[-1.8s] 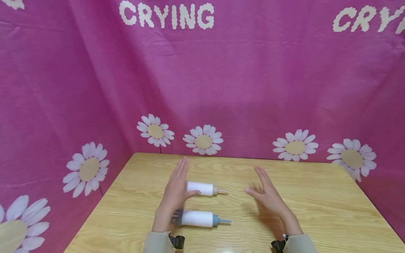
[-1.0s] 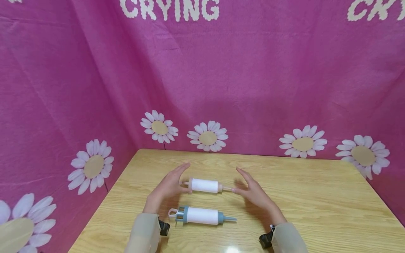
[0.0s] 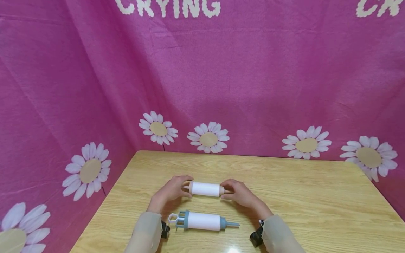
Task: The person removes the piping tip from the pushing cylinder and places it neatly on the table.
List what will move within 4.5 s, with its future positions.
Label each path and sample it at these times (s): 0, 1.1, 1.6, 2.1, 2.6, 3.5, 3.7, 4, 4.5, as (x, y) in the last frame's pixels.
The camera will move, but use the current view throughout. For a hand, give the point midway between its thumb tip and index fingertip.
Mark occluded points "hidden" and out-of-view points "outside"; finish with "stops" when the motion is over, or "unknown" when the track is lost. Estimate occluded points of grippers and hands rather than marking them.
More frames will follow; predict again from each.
white piping cylinder with pink plunger: (206, 189) (206, 188) (213, 190) (224, 191) (238, 193) stops
pink screw ring: (222, 190) (224, 188) (231, 189) (243, 192) (257, 194) (260, 194) stops
pink piping tip: (229, 192) (233, 188) (240, 190) (252, 193) (267, 196) stops
left hand: (196, 185) (195, 184) (201, 185) (211, 186) (223, 188) stops
right hand: (222, 188) (224, 184) (230, 186) (241, 188) (255, 190) (261, 187) (260, 190) stops

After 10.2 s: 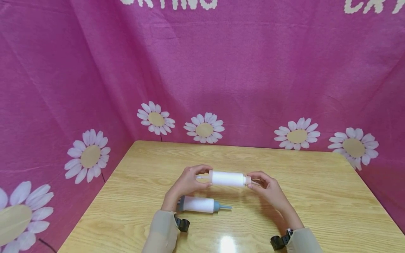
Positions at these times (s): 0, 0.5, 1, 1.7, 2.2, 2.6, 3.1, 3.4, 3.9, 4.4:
pink screw ring: (249, 181) (252, 181) (251, 181) (250, 181) (251, 182) (251, 182) (250, 182) (248, 184) (246, 187) (245, 188)
left hand: (215, 175) (215, 175) (215, 179) (212, 178) (212, 178) (214, 176) (227, 176) (236, 180) (243, 185) (246, 186)

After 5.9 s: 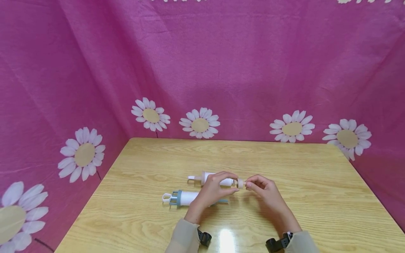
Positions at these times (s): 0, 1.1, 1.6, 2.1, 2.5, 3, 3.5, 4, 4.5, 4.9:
pink screw ring: (240, 183) (241, 183) (241, 184) (243, 183) (245, 183) (256, 183) (268, 183) (278, 184) (287, 185) (290, 185)
pink piping tip: (244, 183) (241, 183) (239, 184) (234, 183) (235, 183) (238, 181) (246, 183) (253, 182) (262, 182) (262, 182)
left hand: (239, 182) (239, 181) (238, 181) (234, 181) (234, 180) (238, 180) (247, 180) (254, 180) (261, 180) (262, 180)
right hand: (247, 180) (241, 179) (241, 180) (243, 179) (245, 179) (256, 178) (268, 178) (278, 179) (286, 180) (290, 181)

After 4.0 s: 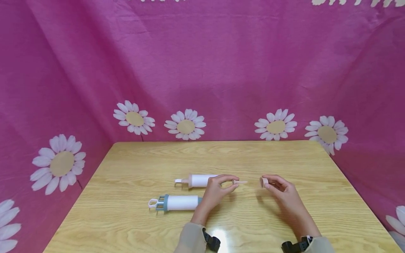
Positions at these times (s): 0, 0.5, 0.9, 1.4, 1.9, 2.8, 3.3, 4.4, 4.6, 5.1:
pink screw ring: (264, 182) (272, 183) stops
pink piping tip: (240, 182) (248, 181) stops
left hand: (240, 179) (247, 179) stops
right hand: (264, 177) (272, 178) (275, 179) (273, 176) (272, 176) (270, 180) stops

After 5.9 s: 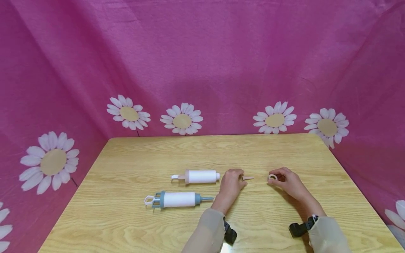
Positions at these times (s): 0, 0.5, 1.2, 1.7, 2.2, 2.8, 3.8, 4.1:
left hand: (246, 176) (244, 168) (224, 167) (197, 175) (173, 184) (170, 191) (172, 196) (174, 195)
right hand: (268, 174) (268, 169) (252, 173) (235, 179) (218, 183) (201, 193) (200, 196) (204, 195)

